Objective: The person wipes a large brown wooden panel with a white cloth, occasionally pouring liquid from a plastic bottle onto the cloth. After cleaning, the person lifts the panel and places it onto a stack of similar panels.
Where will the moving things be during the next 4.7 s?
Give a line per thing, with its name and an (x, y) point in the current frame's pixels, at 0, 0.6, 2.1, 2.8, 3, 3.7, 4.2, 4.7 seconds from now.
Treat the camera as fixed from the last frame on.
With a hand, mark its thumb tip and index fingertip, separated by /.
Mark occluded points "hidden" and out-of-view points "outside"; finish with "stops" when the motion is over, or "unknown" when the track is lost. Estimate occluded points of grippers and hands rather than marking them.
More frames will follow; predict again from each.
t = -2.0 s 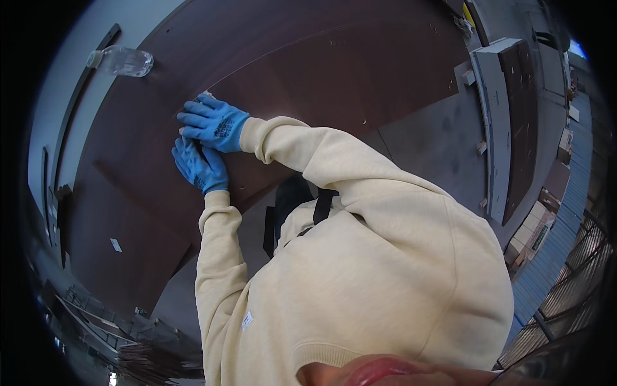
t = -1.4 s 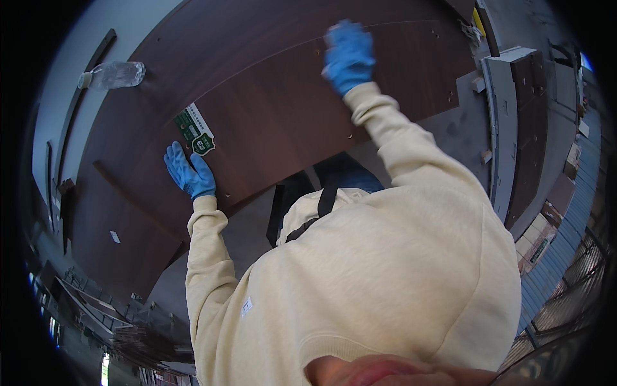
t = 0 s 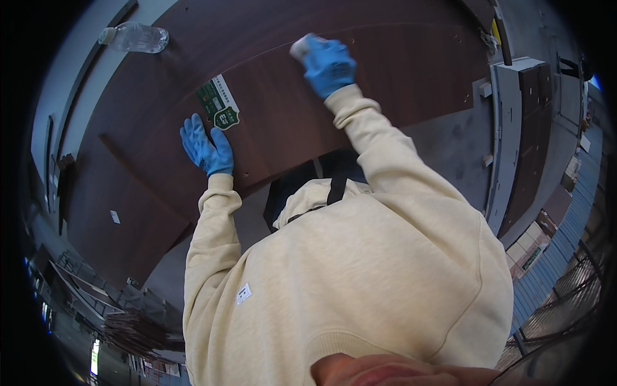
white cloth: (304, 47) (347, 32) (475, 52) (465, 98) (463, 91) (470, 64) (382, 2) outside
left hand: (216, 129)/(197, 116) (217, 127)/(200, 113) (199, 133)/(184, 124) (199, 129)/(186, 116) (199, 137)/(184, 125) (319, 51)/(302, 28) (295, 67)/(279, 45) unknown
right hand: (306, 53)/(305, 47) (346, 38)/(349, 33) (474, 52)/(477, 49) (470, 94)/(474, 90) (458, 90)/(472, 85) (469, 65)/(473, 61) (394, 13)/(387, 3) (442, 5)/outside

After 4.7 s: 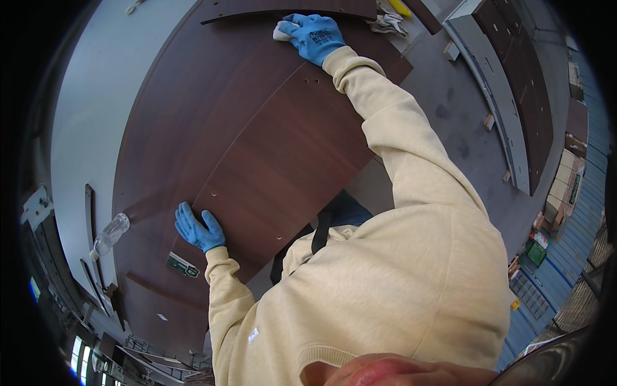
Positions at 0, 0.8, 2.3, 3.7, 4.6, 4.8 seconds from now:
white cloth: (284, 31) (281, 54) (321, 103) (174, 257) (179, 296) (180, 297)
right hand: (297, 32)/(283, 25) (299, 56)/(284, 54) (328, 105)/(314, 97) (182, 256)/(171, 261) (182, 288)/(175, 297) (149, 261)/(143, 263)

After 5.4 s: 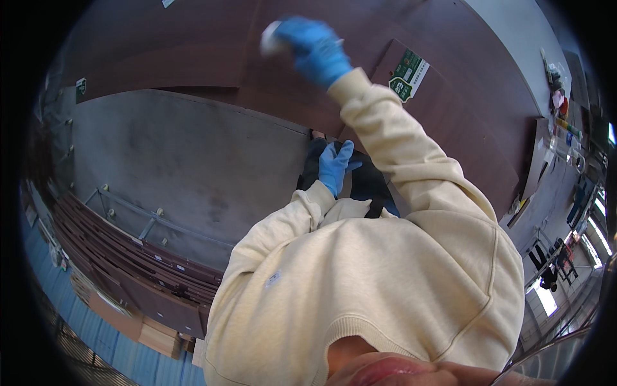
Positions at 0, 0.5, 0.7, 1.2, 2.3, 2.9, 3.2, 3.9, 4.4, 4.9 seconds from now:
white cloth: (275, 39) (301, 123) (325, 136) (328, 203) (420, 154) (435, 151) (481, 169) (477, 134) (419, 143) (341, 101)
left hand: (349, 143)/(349, 143) (312, 149)/(315, 141) (265, 136)/(257, 120) (300, 193)/(305, 178) (409, 142)/(405, 139) (406, 127)/(404, 127) (343, 116)/(335, 102) (335, 113)/(334, 104) (329, 112)/(331, 106) (335, 128)/(333, 108)
right hand: (297, 50)/(280, 41) (308, 125)/(295, 115) (336, 123)/(320, 124) (333, 195)/(321, 199) (448, 175)/(460, 162) (440, 154)/(450, 147) (481, 169)/(483, 169) (478, 130)/(484, 129) (430, 152)/(433, 143) (356, 113)/(354, 99)

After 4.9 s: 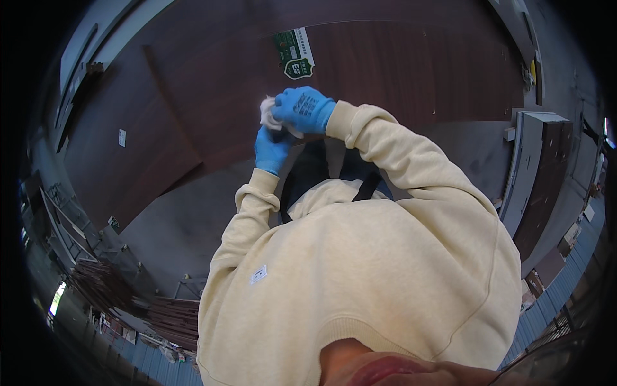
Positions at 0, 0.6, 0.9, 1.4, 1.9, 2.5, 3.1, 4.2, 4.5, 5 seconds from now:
white cloth: (273, 114) (289, 14) (278, 113) (458, 39) (511, 71) (467, 72) (464, 99) (522, 144) (452, 78) (515, 78)
left hand: (291, 134)/(280, 120) (294, 134)/(283, 116) (289, 134)/(280, 120) (272, 138)/(263, 124) (260, 144)/(253, 132) (253, 144)/(246, 132) (252, 144)/(244, 129) (253, 143)/(244, 125) (250, 144)/(241, 125) (255, 144)/(240, 128)
right hand: (291, 113)/(281, 104) (295, 25)/(290, 17) (291, 118)/(283, 111) (452, 51)/(451, 46) (504, 72)/(503, 69) (471, 85)/(470, 80) (466, 113)/(465, 107) (521, 142)/(522, 140) (454, 94)/(452, 89) (512, 82)/(517, 79)

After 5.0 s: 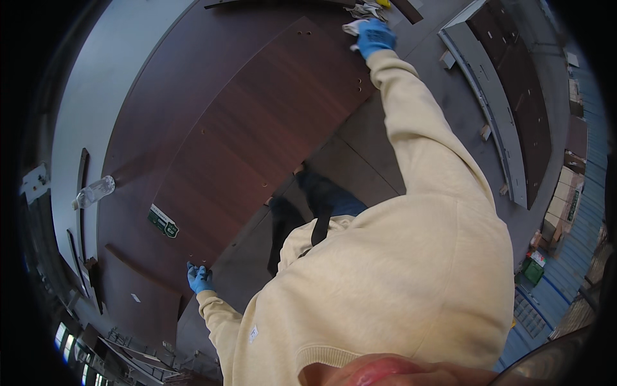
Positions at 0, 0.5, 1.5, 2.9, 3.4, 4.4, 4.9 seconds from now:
white cloth: (357, 29) (351, 24) (350, 21) (291, 60) (188, 52) (201, 298) (151, 208)
clear plastic bottle with white cap: (95, 192) (95, 192) (95, 192) (95, 192) (102, 183) (118, 318) (126, 318)
left hand: (202, 265)/(189, 258) (201, 266)/(187, 260) (195, 256)/(189, 261) (152, 200)/(129, 218) (90, 172)/(74, 185) (112, 323)/(111, 330) (119, 323)/(119, 332)
right hand: (358, 37)/(361, 26) (351, 37)/(362, 19) (355, 29)/(360, 15) (282, 59)/(286, 52) (191, 60)/(192, 50) (198, 291)/(195, 295) (143, 217)/(144, 201)

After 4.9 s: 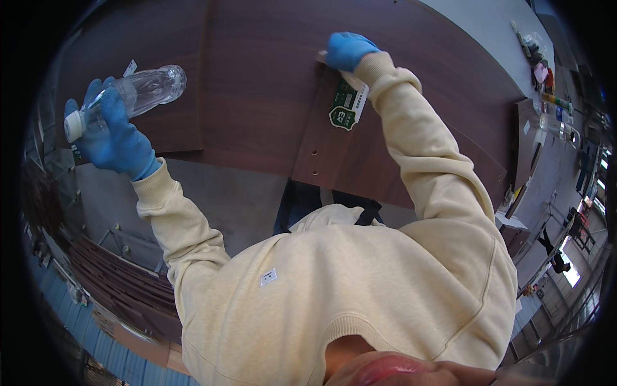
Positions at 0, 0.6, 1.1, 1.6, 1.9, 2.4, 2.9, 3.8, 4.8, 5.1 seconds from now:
white cloth: (335, 67) (308, 26) (333, 9) (212, 45) (262, 214) (297, 124) (287, 159) (293, 225) (359, 149) (362, 147)
clear plastic bottle with white cap: (130, 97) (123, 100) (115, 111) (113, 128) (131, 99) (223, 48) (229, 47) (229, 47) (225, 42) (276, 61)
left hand: (107, 89)/(79, 100) (108, 88)/(76, 103) (93, 108)/(68, 120) (97, 124)/(72, 136) (122, 89)/(90, 99) (241, 40)/(200, 21) (231, 116)/(166, 106) (283, 227)/(279, 205) (243, 43)/(213, 23) (292, 73)/(286, 39)
right hand: (319, 57)/(335, 51) (319, 34)/(312, 25) (341, 6)/(334, 2) (230, 51)/(217, 50) (263, 206)/(255, 207) (306, 120)/(302, 109) (291, 156)/(287, 146) (327, 194)/(306, 167) (376, 149)/(374, 133) (381, 149)/(376, 132)

